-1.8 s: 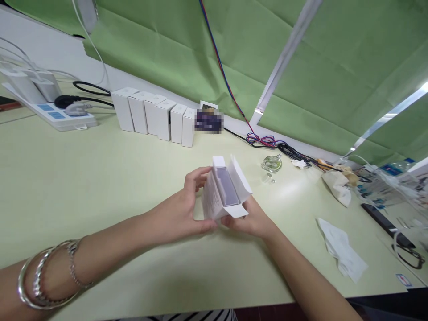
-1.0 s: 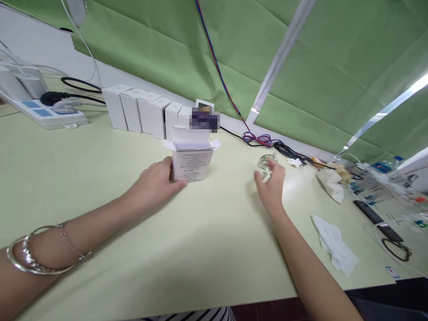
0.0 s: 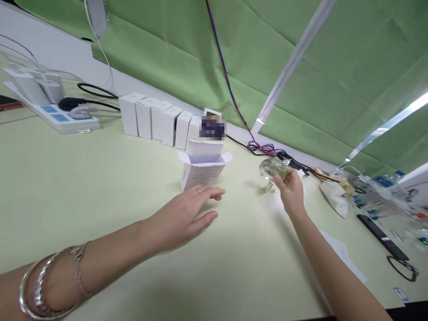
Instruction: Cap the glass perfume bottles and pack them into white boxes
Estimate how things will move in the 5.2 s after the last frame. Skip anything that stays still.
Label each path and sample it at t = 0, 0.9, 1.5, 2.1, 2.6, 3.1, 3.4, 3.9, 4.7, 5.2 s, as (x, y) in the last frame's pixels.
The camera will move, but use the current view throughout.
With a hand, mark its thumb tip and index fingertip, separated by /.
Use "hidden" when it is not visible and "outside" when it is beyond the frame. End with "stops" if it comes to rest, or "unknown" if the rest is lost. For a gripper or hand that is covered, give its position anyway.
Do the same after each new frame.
round glass perfume bottle with silver neck: (272, 170) (219, 212) (215, 215) (214, 216) (214, 217) (211, 215) (212, 213) (213, 213) (213, 213) (219, 215)
small silver spray nozzle: hidden (273, 186) (248, 202) (228, 203) (224, 205) (224, 206) (224, 205) (224, 206) (223, 205) (233, 202)
left hand: (215, 211)/(223, 196) (216, 219)/(218, 209) (218, 221)/(220, 210) (217, 223)/(219, 215) (218, 222)/(219, 214) (218, 223)/(217, 216) (219, 223)/(218, 217) (219, 223)/(217, 218) (219, 223)/(217, 217) (216, 223)/(219, 212)
right hand: (272, 172)/(276, 171) (273, 188)/(274, 186) (252, 202)/(250, 198) (235, 203)/(233, 200) (234, 204)/(231, 201) (226, 221)/(231, 200) (225, 222)/(230, 200) (225, 222)/(230, 199) (225, 223)/(230, 200) (268, 182)/(274, 168)

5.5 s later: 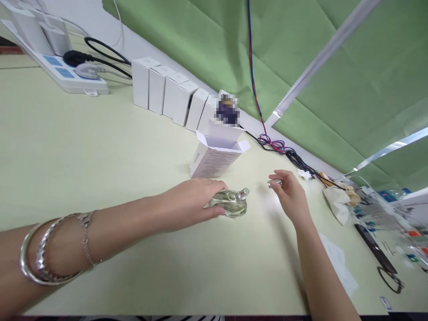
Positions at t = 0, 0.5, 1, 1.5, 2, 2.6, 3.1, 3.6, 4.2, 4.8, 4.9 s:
white perfume box: (214, 158) (214, 158) (214, 158) (231, 185) (235, 190) (236, 189) (236, 187) (237, 190) (238, 189) stops
round glass perfume bottle with silver neck: (229, 203) (225, 203) (228, 205) (288, 176) (239, 182) hidden hidden hidden hidden hidden hidden
silver bottle cap: (275, 184) (234, 201) (252, 201) hidden hidden hidden hidden hidden hidden hidden hidden
left hand: (224, 209)/(226, 201) (227, 210)/(228, 201) (209, 158)/(179, 137) (224, 194)/(224, 185) (223, 205)/(233, 192) (227, 201)/(225, 188) (223, 181)/(215, 157) (225, 184)/(237, 177) (222, 185)/(230, 173) (227, 177)/(230, 176) (229, 175)/(230, 173)
right hand: (271, 180)/(272, 174) (235, 201)/(226, 181) (234, 208)/(236, 184) (292, 190)/(343, 179) (249, 197)/(246, 170) (269, 183)/(286, 171) (249, 191)/(258, 179) (245, 193)/(274, 183) (247, 194)/(257, 187) (270, 189)/(261, 197) (267, 187)/(261, 196)

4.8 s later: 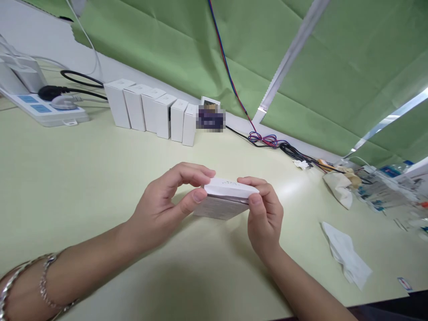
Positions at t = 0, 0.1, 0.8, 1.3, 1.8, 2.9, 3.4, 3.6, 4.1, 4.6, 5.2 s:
white perfume box: (224, 199) (224, 198) (223, 197) (223, 196) (223, 196) (225, 196) (219, 180) (219, 158) (199, 129) stops
white perfume box: (118, 103) (118, 103) (118, 103) (118, 103) (118, 103) (118, 103) (118, 103) (118, 103) (118, 103) (117, 100) (133, 102)
white perfume box: (135, 107) (135, 107) (135, 107) (135, 107) (135, 107) (135, 107) (135, 107) (135, 107) (135, 107) (132, 110) (143, 110)
left hand: (206, 188)/(209, 186) (207, 186)/(209, 182) (212, 174)/(208, 182) (209, 184)/(202, 192) (204, 187)/(201, 193) (201, 188)/(209, 191) (204, 209)/(202, 176) (199, 210)/(202, 181) (184, 174)/(187, 161) (132, 102)/(121, 93) (162, 123)/(123, 86)
right hand: (253, 192)/(246, 202) (250, 190)/(246, 200) (244, 190)/(251, 199) (249, 192)/(242, 187) (248, 195)/(239, 191) (249, 197)/(233, 197) (228, 188)/(230, 170) (223, 161)/(229, 147) (192, 136)/(199, 129) (186, 140)/(194, 133) (190, 136)/(198, 128)

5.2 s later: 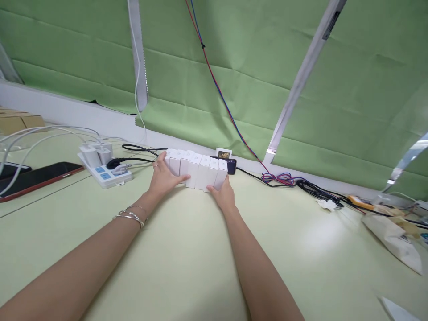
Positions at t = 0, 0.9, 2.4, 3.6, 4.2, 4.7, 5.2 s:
white perfume box: (221, 176) (243, 179) (241, 177) stops
white perfume box: (169, 161) (188, 165) (186, 174) (185, 164) (183, 166) (233, 231) (231, 228)
white perfume box: (176, 166) (198, 169) (194, 175) (196, 168) stops
white perfume box: (185, 168) (208, 172) (203, 176) (205, 169) stops
white perfume box: (194, 171) (217, 175) (213, 174) stops
white perfume box: (203, 173) (226, 176) (222, 173) stops
white perfume box: (212, 174) (234, 177) (232, 175) stops
left hand: (189, 175)/(165, 152) (203, 174)/(194, 160) (214, 167)/(215, 159) (191, 152)/(191, 146) (194, 166)/(189, 153) (234, 237)/(225, 210) (222, 221)/(220, 207)
right hand: (210, 183)/(217, 175) (232, 179)/(241, 175) unknown

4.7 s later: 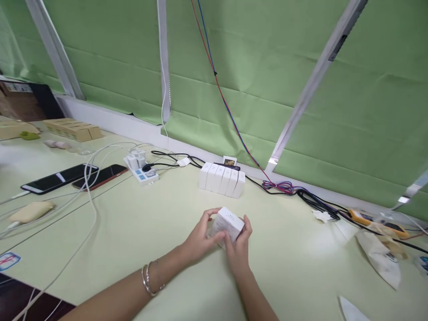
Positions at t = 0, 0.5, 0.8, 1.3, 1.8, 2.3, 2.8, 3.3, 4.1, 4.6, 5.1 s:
white perfume box: (225, 227) (224, 225) (223, 225) (222, 224) (222, 226) (221, 226) (221, 227) (218, 234) (226, 226) stops
gold bottle cap: hidden hidden hidden (223, 220) (223, 224) (222, 221) (222, 221) (221, 219) (194, 216) stops
small gold spray nozzle: hidden hidden hidden hidden hidden hidden hidden hidden (227, 221) (217, 207) (204, 191)
left hand: (224, 231)/(221, 212) (218, 219)/(218, 209) (218, 220)/(217, 212) (218, 226)/(219, 211) (220, 225)/(221, 215) (214, 223)/(218, 218) (214, 221)/(210, 227) (218, 214)/(219, 223) (188, 218)/(193, 221) (222, 215)/(222, 216) (201, 192)/(201, 194)
right hand: (226, 230)/(241, 216) (225, 228)/(237, 221) (227, 229)/(236, 219) (225, 232)/(230, 214) (224, 235)/(226, 226) (223, 231)/(232, 218) (220, 233)/(230, 218) (199, 242)/(229, 225) (215, 238)/(238, 215) (215, 234)/(237, 214) (216, 237)/(238, 216)

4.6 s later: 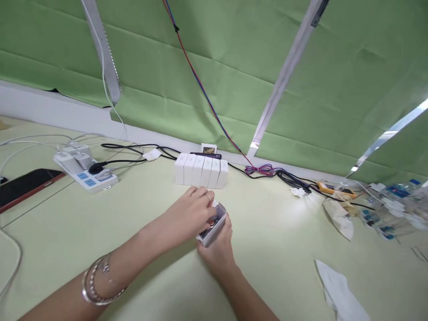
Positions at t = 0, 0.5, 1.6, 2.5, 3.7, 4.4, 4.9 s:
white perfume box: (213, 228) (213, 226) (213, 224) (215, 230) (237, 210) (236, 209) (233, 213)
gold bottle cap: (170, 227) (169, 229) (157, 196) stops
small gold spray nozzle: (197, 210) (179, 196) hidden (148, 200) stops
round glass perfume bottle with gold neck: (209, 228) (211, 227) (211, 225) hidden (180, 194) (157, 187) (156, 188)
white cardboard box insert: (219, 215) (218, 215) (217, 214) hidden (211, 194) (191, 186) (193, 192)
left hand: (205, 218)/(205, 220) (175, 195)/(176, 197) (166, 196)/(167, 187) (212, 215)/(212, 222) (173, 178)/(179, 182) (154, 180)/(158, 177) (188, 185)/(194, 187)
right hand: (199, 237)/(222, 211) (201, 240)/(223, 211) (201, 240)/(224, 212) (202, 237)/(225, 212) (228, 222)/(248, 202) (227, 222)/(247, 203) (230, 224)/(246, 206)

